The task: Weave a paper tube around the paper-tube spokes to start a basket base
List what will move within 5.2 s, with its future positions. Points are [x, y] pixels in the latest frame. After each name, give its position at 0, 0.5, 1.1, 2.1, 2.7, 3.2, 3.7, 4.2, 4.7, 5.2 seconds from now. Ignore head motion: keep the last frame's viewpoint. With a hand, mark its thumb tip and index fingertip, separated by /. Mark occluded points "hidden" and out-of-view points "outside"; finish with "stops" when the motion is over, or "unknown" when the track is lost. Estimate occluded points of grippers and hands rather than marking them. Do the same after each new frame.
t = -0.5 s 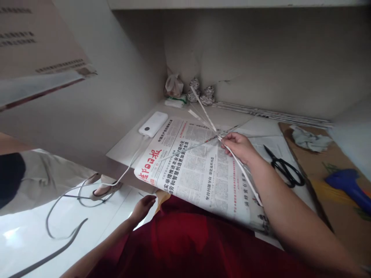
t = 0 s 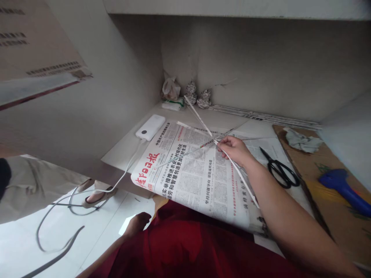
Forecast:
star of paper-tube spokes: [215, 141] [215, 142] [214, 147] [217, 150] stops
left hand: [149, 220]/[152, 224] [161, 213]/[159, 223] [181, 180]/[189, 177] [256, 204]/[258, 202] [253, 193]/[253, 190] [195, 142]/[196, 142] [189, 142]/[192, 143] [187, 142]/[188, 141] stops
right hand: [217, 144]/[219, 146] [216, 145]/[219, 146] [223, 144]/[225, 145] [155, 241]/[155, 245] [163, 232]/[155, 197] [232, 166]/[230, 159] [238, 165]/[238, 166] [246, 169]/[246, 164] [242, 166]/[244, 159] [243, 174]/[245, 173]

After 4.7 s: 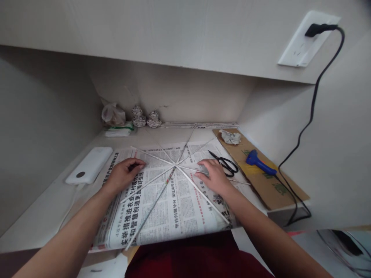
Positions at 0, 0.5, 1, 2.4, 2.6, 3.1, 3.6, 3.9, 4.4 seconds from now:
left hand: [144, 166]/[144, 164] [144, 166]/[143, 164] [144, 166]/[143, 164] [144, 166]/[144, 164] [144, 166]/[144, 164] [151, 163]/[148, 165] [154, 157]/[149, 161] stops
right hand: [198, 171]/[198, 164] [201, 178]/[202, 176] [211, 168]/[213, 170] [224, 158]/[226, 157] [220, 154]/[223, 152] [209, 155]/[210, 152] [204, 132]/[201, 132] [203, 125]/[199, 124] unknown

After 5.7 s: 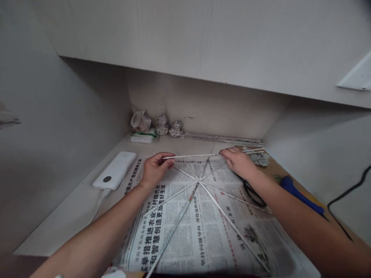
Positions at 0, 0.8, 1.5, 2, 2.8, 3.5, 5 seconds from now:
pair of paper weaving tubes: [213, 154] [226, 151] [221, 158] [223, 156] [223, 157] [224, 160] [222, 157]
left hand: [175, 158]/[174, 154] [178, 161]/[178, 157] [177, 165]/[175, 164] [180, 169]/[177, 173] [182, 170]/[176, 174] [183, 172]/[180, 177] [187, 168]/[179, 172]
right hand: [224, 156]/[219, 155] [224, 154]/[219, 152] [224, 159]/[217, 155] [225, 157]/[218, 153] [220, 160]/[214, 155] [217, 164]/[213, 158] [212, 161]/[208, 157]

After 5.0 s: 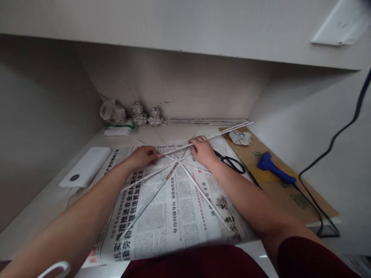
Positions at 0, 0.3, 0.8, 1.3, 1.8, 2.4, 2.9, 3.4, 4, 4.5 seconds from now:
pair of paper weaving tubes: [200, 141] [199, 140] [201, 141] [207, 137] [206, 140] [210, 138] [206, 138] [206, 165] [196, 200] [199, 199]
blue hot glue gun: [271, 167] [271, 167] [271, 167] [271, 167] [271, 167] [271, 167] [271, 167] [271, 167] [271, 166] [270, 157]
left hand: [163, 156]/[156, 161] [161, 161]/[159, 163] [171, 160]/[168, 164] [170, 157]/[170, 162] [173, 157]/[173, 155] [171, 153]/[170, 152] [160, 143]/[156, 144] [130, 137]/[132, 137] [162, 146]/[162, 146] [175, 153]/[174, 153]
right hand: [192, 147]/[188, 143] [193, 146]/[188, 142] [193, 147]/[186, 144] [182, 153]/[179, 151] [177, 153]/[175, 153] [176, 151]/[173, 150] [192, 140]/[185, 138] [200, 165]/[190, 159] [279, 175]/[278, 162] [274, 165]/[267, 155]

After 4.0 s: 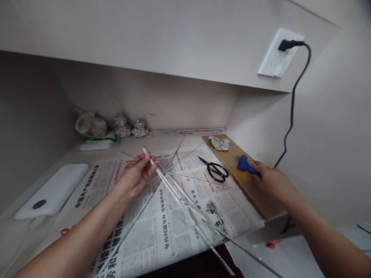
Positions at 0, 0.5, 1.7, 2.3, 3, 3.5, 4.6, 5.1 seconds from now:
blue hot glue gun: [247, 166] [244, 158] [190, 153] [191, 153] [191, 158] [188, 165] [189, 164] [193, 153]
left hand: [149, 157]/[149, 156] [162, 162]/[162, 162] [163, 162]/[165, 163] [161, 162]/[163, 160] [162, 164]/[162, 161] [162, 164]/[163, 159] [166, 167]/[165, 164] [164, 166]/[161, 164]
right hand: [253, 173]/[251, 162] [248, 164]/[242, 157] [187, 166]/[186, 168] [188, 165]/[186, 165] [182, 171]/[184, 169] [175, 182]/[181, 175] [175, 183]/[181, 176] [187, 164]/[185, 165]

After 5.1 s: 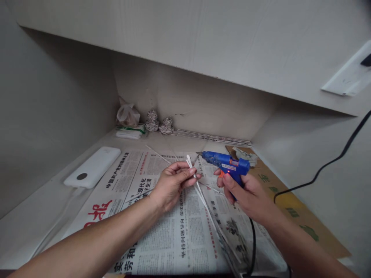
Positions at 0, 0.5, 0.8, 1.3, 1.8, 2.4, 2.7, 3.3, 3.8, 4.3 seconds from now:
pair of paper weaving tubes: [211, 214] [211, 214] [212, 214] [211, 214] [212, 214] [211, 217] [214, 222] [219, 231] [215, 221] [212, 214]
blue hot glue gun: [229, 164] [226, 169] [225, 169] [225, 169] [225, 169] [233, 172] [276, 171] [291, 189] [274, 184] [280, 189]
left hand: [195, 170]/[191, 167] [196, 170]/[191, 164] [196, 171]/[192, 165] [197, 172]/[192, 165] [197, 172]/[193, 166] [196, 172]/[192, 167] [196, 173]/[192, 168] [199, 179]/[195, 174] [198, 175]/[194, 171] [198, 174]/[192, 170]
right hand: [223, 175]/[217, 175] [221, 183]/[218, 189] [221, 182]/[220, 195] [221, 182]/[219, 194] [219, 182]/[216, 183] [229, 185]/[224, 186] [268, 175]/[258, 179] [286, 195]/[295, 193] [264, 188]/[268, 183] [199, 190]/[201, 194]

